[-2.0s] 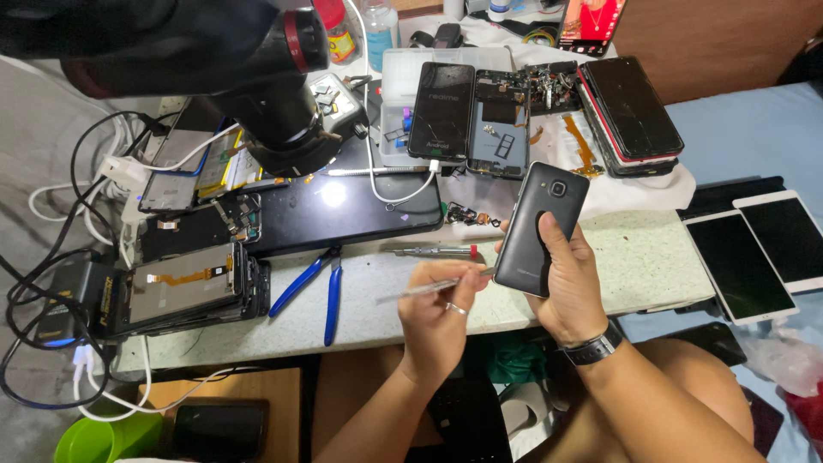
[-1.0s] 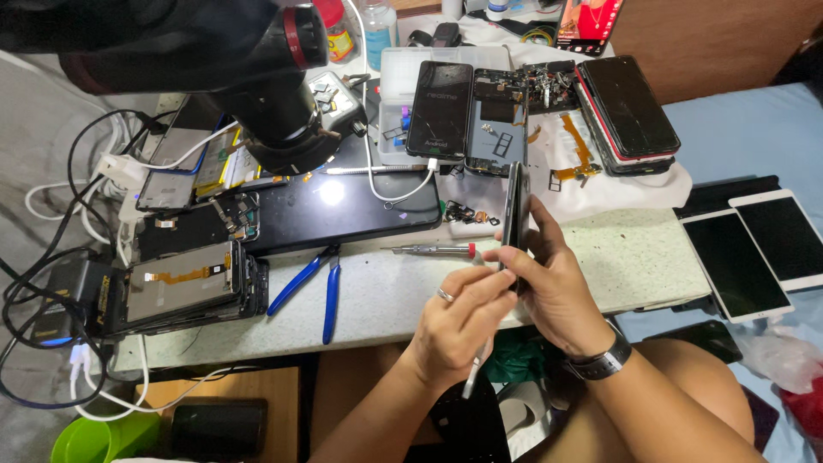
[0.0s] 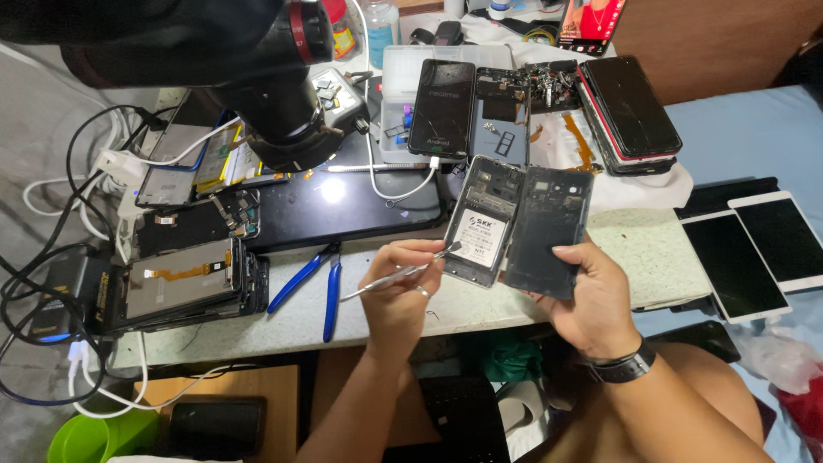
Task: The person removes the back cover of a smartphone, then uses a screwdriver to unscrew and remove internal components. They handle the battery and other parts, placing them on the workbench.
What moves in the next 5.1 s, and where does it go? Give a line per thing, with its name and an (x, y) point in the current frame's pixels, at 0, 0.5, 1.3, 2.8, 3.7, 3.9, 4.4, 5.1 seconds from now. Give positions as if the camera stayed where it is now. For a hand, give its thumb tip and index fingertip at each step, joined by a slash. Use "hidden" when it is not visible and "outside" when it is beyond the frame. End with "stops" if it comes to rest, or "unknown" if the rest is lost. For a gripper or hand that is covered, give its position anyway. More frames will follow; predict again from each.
smartphone body with white battery label: (484, 221) (465, 312) (471, 288) (469, 281) stops
black phone back cover: (548, 231) (606, 248) (597, 257) stops
thin metal pry tool: (399, 274) (372, 272) (385, 262) (354, 264) (344, 233) (333, 236) (424, 237) (426, 240)
red-capped precision screwdriver: (434, 247) (434, 247) (434, 247) (434, 247) (434, 247) (434, 247) (488, 251) (431, 234)
left hand: (439, 266)/(428, 261) (412, 298)/(403, 288) (423, 278)/(419, 270) (400, 267)/(394, 261) (354, 261)/(375, 263) (349, 266)/(368, 251) (406, 255)/(408, 230) (418, 260)/(416, 254)
right hand: (564, 243)/(542, 217) (618, 258)/(603, 218) (512, 319)/(500, 239) (509, 315)/(512, 213) (494, 277)/(491, 244) (472, 264)/(469, 240) (528, 244)/(519, 226) (607, 103)/(590, 65)

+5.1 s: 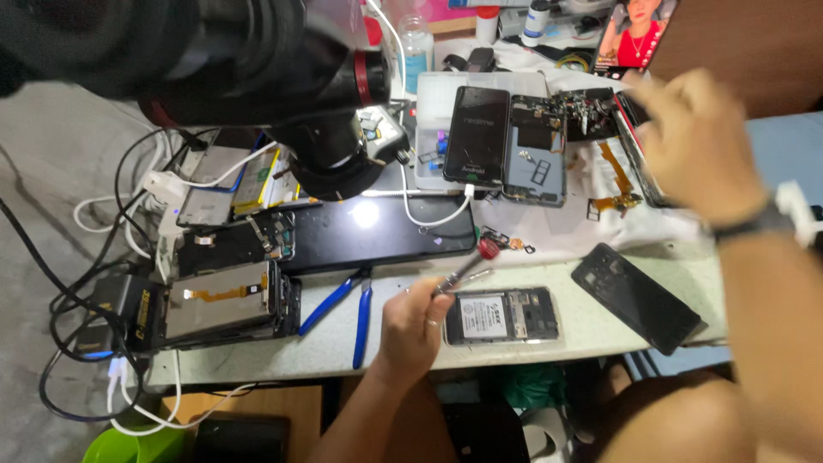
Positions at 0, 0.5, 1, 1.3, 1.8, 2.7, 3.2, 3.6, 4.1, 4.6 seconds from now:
red-capped precision screwdriver: (465, 268) (467, 267) (439, 255) (432, 259) (388, 264) (389, 283) (434, 266) (463, 262) (468, 262) (478, 267)
left hand: (451, 293)/(448, 285) (452, 283)/(449, 279) (432, 281)/(436, 268) (416, 277)/(425, 268) (408, 290)/(398, 274) (430, 289)/(412, 268) (465, 287)/(429, 234) (479, 286)/(457, 234) (483, 283)/(463, 231) (489, 287)/(497, 233)
right hand: (648, 135)/(632, 97) (659, 62)/(626, 54) (682, 45)/(689, 7) (652, 176)/(674, 200) (544, 360)/(521, 288) (534, 350)/(518, 262) (534, 351)/(514, 264) (537, 349)/(515, 260) (536, 347)/(519, 265) (536, 349)/(520, 274)

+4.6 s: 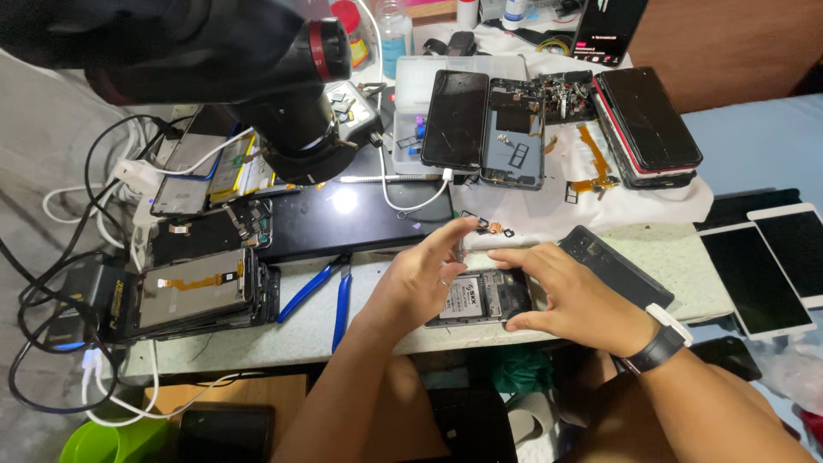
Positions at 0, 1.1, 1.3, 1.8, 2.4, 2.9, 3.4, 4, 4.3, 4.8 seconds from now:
red-capped precision screwdriver: (455, 251) hidden hidden hidden (463, 253) (458, 249) (453, 249) (439, 242) (436, 239) (428, 229)
left hand: (464, 270)/(471, 215) (482, 257)/(485, 220) (466, 249)/(473, 215) (462, 249)/(470, 219) (470, 251)/(470, 216) (466, 248)/(467, 208) (465, 250)/(465, 212) (457, 243)/(426, 204) (455, 243)/(421, 203) (447, 236)/(408, 191)
right hand: (511, 330)/(495, 256) (498, 264)/(494, 246) (485, 275)/(477, 260) (481, 280)/(471, 266) (475, 278)/(470, 267) (471, 280)/(471, 267) (470, 280)/(470, 266) (468, 280)/(470, 268) (467, 275)/(472, 265) (469, 258)/(471, 252)

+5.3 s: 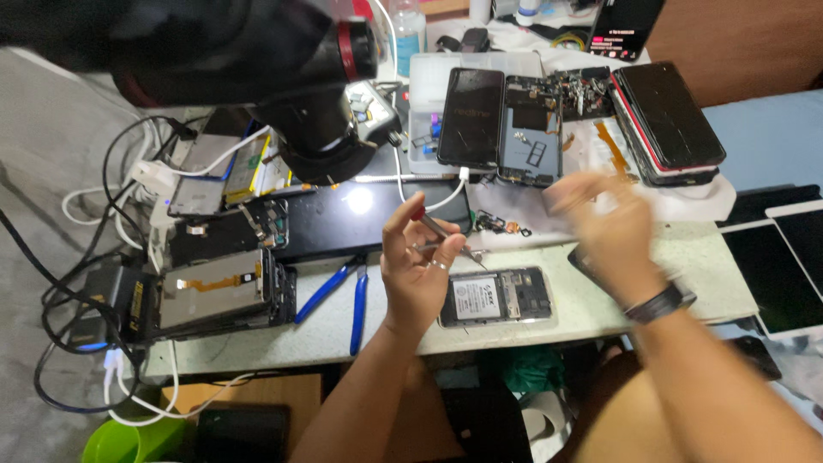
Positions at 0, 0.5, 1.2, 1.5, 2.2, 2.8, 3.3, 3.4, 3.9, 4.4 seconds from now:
red-capped precision screwdriver: (445, 235) (451, 235) (447, 235) (446, 233) (467, 263) (472, 257) (464, 252) (460, 257) hidden hidden
left hand: (459, 239)/(420, 196) (464, 242)/(430, 198) (462, 240)/(428, 200) (459, 240)/(418, 200) (484, 264)/(463, 234) (485, 267)/(460, 244) (477, 266)/(445, 242) (475, 269)/(444, 242) (466, 269)/(437, 245) (475, 279)/(458, 256)
right hand: (562, 191)/(561, 188) (691, 68)/(670, 16) (703, 33)/(726, 58) (632, 204)/(637, 232) (511, 322)/(514, 257) outside outside outside/(814, 462) (571, 349)/(586, 327) (543, 300)/(559, 280)

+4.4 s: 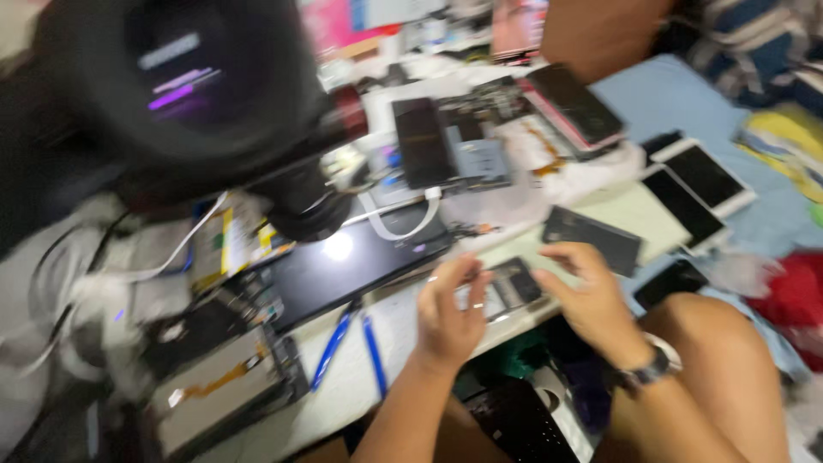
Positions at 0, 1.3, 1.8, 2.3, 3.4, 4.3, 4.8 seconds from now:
smartphone body with white battery label: (502, 289) (502, 289) (502, 289) (513, 301) (507, 297) (518, 305) (520, 307)
left hand: (486, 274)/(470, 258) (483, 291)/(475, 264) (477, 281)/(455, 260) (506, 270)/(494, 253) (501, 261)/(494, 241) (513, 268)/(527, 235) (521, 269)/(528, 243)
right hand: (538, 276)/(544, 254) (550, 261)/(551, 256) (520, 275)/(524, 258) (546, 325)/(520, 263) (539, 321)/(512, 265) (509, 286)/(511, 269) (513, 282)/(507, 271)

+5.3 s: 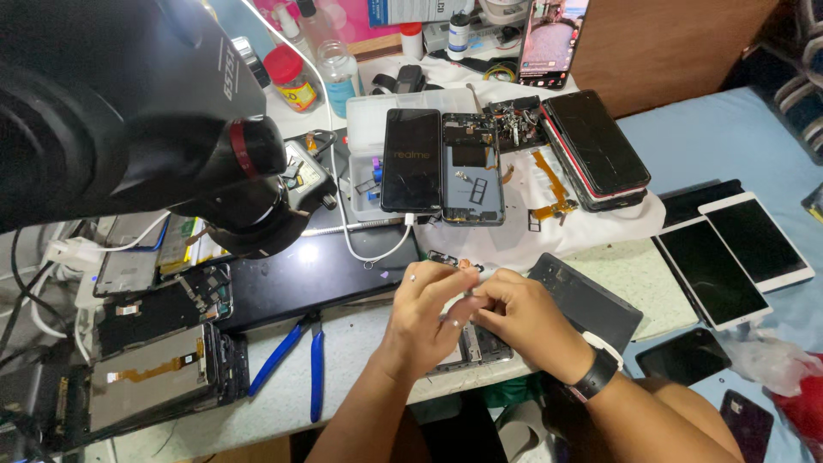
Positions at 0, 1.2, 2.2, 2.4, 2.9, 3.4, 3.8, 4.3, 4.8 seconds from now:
smartphone body with white battery label: (472, 343) (475, 344) (460, 338) stops
red-capped precision screwdriver: hidden hidden (436, 275) (435, 275) (433, 275) (449, 290) (449, 292) (440, 298) (437, 291)
left hand: (476, 299)/(469, 274) (479, 304)/(473, 275) (449, 285)/(414, 258) (448, 283)/(411, 255) (448, 276)/(405, 248) (470, 290)/(450, 269) (456, 298)/(434, 279) (447, 300)/(422, 286) (452, 293)/(436, 275)
right hand: (473, 314)/(476, 305) (480, 315)/(478, 307) (474, 298)/(470, 297) (473, 298)/(468, 296) (472, 302)/(468, 298) (503, 361)/(488, 294) (502, 362)/(496, 294) (500, 360)/(494, 294) (504, 355)/(486, 294)

